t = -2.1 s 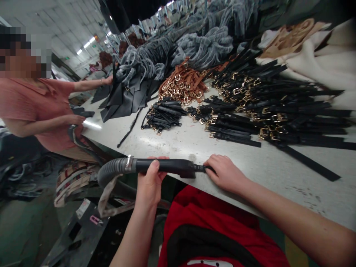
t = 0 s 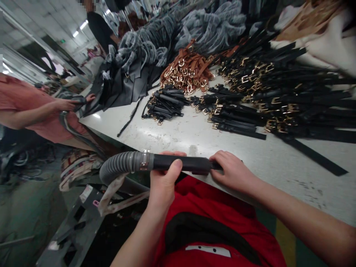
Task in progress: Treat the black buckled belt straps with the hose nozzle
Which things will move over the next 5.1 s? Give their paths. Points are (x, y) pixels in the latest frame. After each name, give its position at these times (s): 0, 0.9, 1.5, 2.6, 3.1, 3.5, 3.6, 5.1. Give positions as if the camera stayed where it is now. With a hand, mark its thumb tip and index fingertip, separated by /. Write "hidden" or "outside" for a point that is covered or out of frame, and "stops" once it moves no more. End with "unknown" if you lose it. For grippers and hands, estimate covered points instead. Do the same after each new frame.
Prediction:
black hose nozzle with grey ribbed hose: (179, 163) (145, 178) (149, 179) (126, 174) hidden hidden hidden (135, 184)
black strap with gold buckle: (218, 166) (212, 166) (214, 166) (209, 115) hidden hidden hidden hidden
small bunch of black buckled straps: hidden hidden hidden hidden (161, 113) (169, 127) (170, 128) (175, 124)
left hand: (180, 159)/(171, 156) (136, 173)/(135, 170) (137, 176)/(139, 171) (112, 170)/(119, 169) unknown
right hand: (214, 168)/(210, 163) (213, 169)/(207, 162) (212, 168)/(212, 165) (199, 121)/(199, 113) (165, 112)/(165, 111) (181, 125)/(177, 120) (181, 127)/(177, 121) (187, 167)/(189, 164)

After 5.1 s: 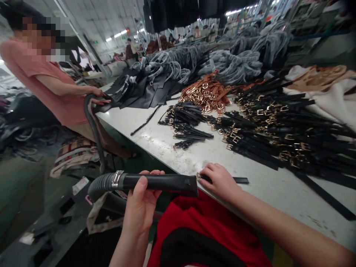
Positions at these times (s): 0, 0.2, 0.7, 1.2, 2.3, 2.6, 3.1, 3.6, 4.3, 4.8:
black hose nozzle with grey ribbed hose: (159, 182) (162, 180) (188, 166) (202, 166) (191, 166) (191, 166) (208, 165) (199, 166) (174, 170) (170, 179)
black strap with gold buckle: (221, 179) (221, 178) (223, 177) (227, 177) (225, 179) (225, 179) (230, 180) (226, 180) (224, 179) (223, 180)
left hand: (145, 175)/(147, 172) (150, 172)/(151, 170) (190, 160)/(181, 158) (198, 162)/(187, 159) (189, 160)/(180, 158) (189, 160)/(181, 158) (207, 161)/(195, 158) (205, 160)/(194, 157) (171, 163)/(166, 163) (163, 173)/(160, 170)
right hand: (199, 179)/(200, 177) (210, 179)/(208, 171) (219, 177)/(215, 176) (222, 173)/(216, 168) (220, 181)/(215, 176) (221, 182)/(217, 177) (224, 178)/(221, 177) (223, 178)/(220, 178) (224, 179)/(220, 175) (217, 182)/(217, 180)

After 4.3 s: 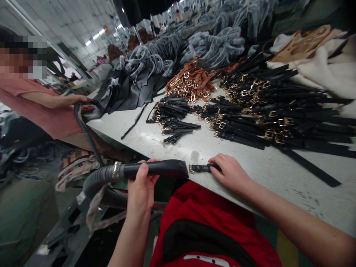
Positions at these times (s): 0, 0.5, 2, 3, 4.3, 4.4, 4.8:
black hose nozzle with grey ribbed hose: (155, 168) (152, 178) (157, 170) (156, 182) (171, 186) (170, 183) (143, 189)
black strap with gold buckle: (212, 168) (211, 169) (214, 168) (218, 177) (219, 177) (218, 177) (216, 179)
left hand: (149, 163)/(147, 162) (141, 173)/(142, 170) (150, 165)/(148, 163) (149, 178)/(148, 173) (165, 184)/(160, 178) (163, 181)/(158, 176) (133, 188)/(133, 182)
right hand: (212, 167)/(209, 165) (206, 171)/(206, 169) (211, 169)/(208, 166) (213, 180)/(209, 178) (213, 179)/(210, 177) (213, 179)/(210, 177) (206, 182)/(204, 174)

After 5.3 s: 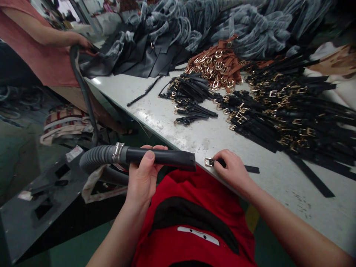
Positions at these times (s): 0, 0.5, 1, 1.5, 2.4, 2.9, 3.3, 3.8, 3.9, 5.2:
black hose nozzle with grey ribbed hose: (160, 157) (160, 160) (158, 164) (161, 164) (227, 151) (171, 151) (154, 150) (146, 146) (145, 147) (197, 138)
black strap with gold buckle: (229, 165) (230, 165) (228, 163) (229, 165) (243, 169) (243, 159) (271, 129) hidden hidden hidden
black strap with gold buckle: hidden hidden hidden hidden hidden hidden hidden (192, 119) (192, 119) (234, 158)
left hand: (153, 152)/(150, 148) (153, 155)/(150, 150) (152, 159)/(149, 154) (154, 158)/(151, 154) (227, 150)/(214, 142) (166, 144)/(161, 140) (147, 141)/(145, 141) (136, 139)/(136, 139) (135, 140)/(135, 140) (197, 130)/(187, 130)
right hand: (216, 161)/(214, 162) (217, 164)/(214, 162) (217, 162)/(216, 164) (222, 163)/(220, 150) (233, 168)/(230, 164) (242, 159)/(237, 158) (263, 122)/(264, 121) (193, 117)/(190, 118) (194, 117)/(191, 118) (228, 157)/(224, 151)

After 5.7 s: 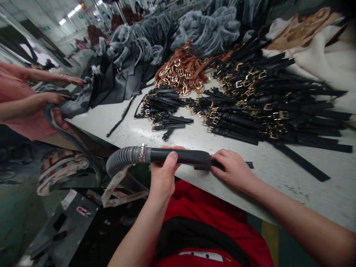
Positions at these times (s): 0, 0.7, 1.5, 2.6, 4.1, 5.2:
black hose nozzle with grey ribbed hose: (180, 157) (186, 158) (196, 160) (147, 192) (154, 189) (193, 180)
black strap with gold buckle: (222, 164) (228, 162) (229, 163) (223, 179) (223, 179) (232, 175)
left hand: (174, 153)/(168, 151) (182, 151)/(175, 149) (189, 155)/(180, 152) (137, 189)/(136, 182) (149, 186)/(148, 178) (186, 178)/(180, 172)
right hand: (213, 166)/(208, 160) (222, 165)/(217, 158) (222, 165)/(217, 156) (215, 180)/(217, 179) (215, 180)/(216, 179) (226, 176)/(223, 174)

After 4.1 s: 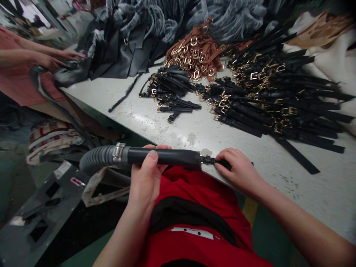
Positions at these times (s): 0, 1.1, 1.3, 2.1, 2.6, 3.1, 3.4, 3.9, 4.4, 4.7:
black hose nozzle with grey ribbed hose: (163, 157) (204, 152) (202, 152) (162, 164) (160, 164) (160, 165) (158, 166) (158, 168) (170, 166) (203, 159)
black strap with gold buckle: (223, 163) (232, 161) (230, 162) (223, 163) (224, 164) (224, 164) (224, 164) (225, 164) (229, 165) (230, 165)
left hand: (160, 151)/(156, 147) (199, 148)/(190, 144) (204, 146)/(193, 143) (156, 159)/(151, 153) (154, 158)/(149, 153) (152, 160)/(149, 154) (150, 161)/(148, 155) (150, 163)/(147, 156) (168, 161)/(162, 154) (205, 155)/(193, 149)
right hand: (216, 163)/(216, 162) (227, 161)/(222, 160) (226, 160)/(222, 160) (216, 165)/(214, 160) (214, 164)/(213, 162) (216, 164)/(212, 162) (216, 164)/(212, 161) (220, 165)/(213, 161) (225, 165)/(219, 159) (224, 164)/(219, 160)

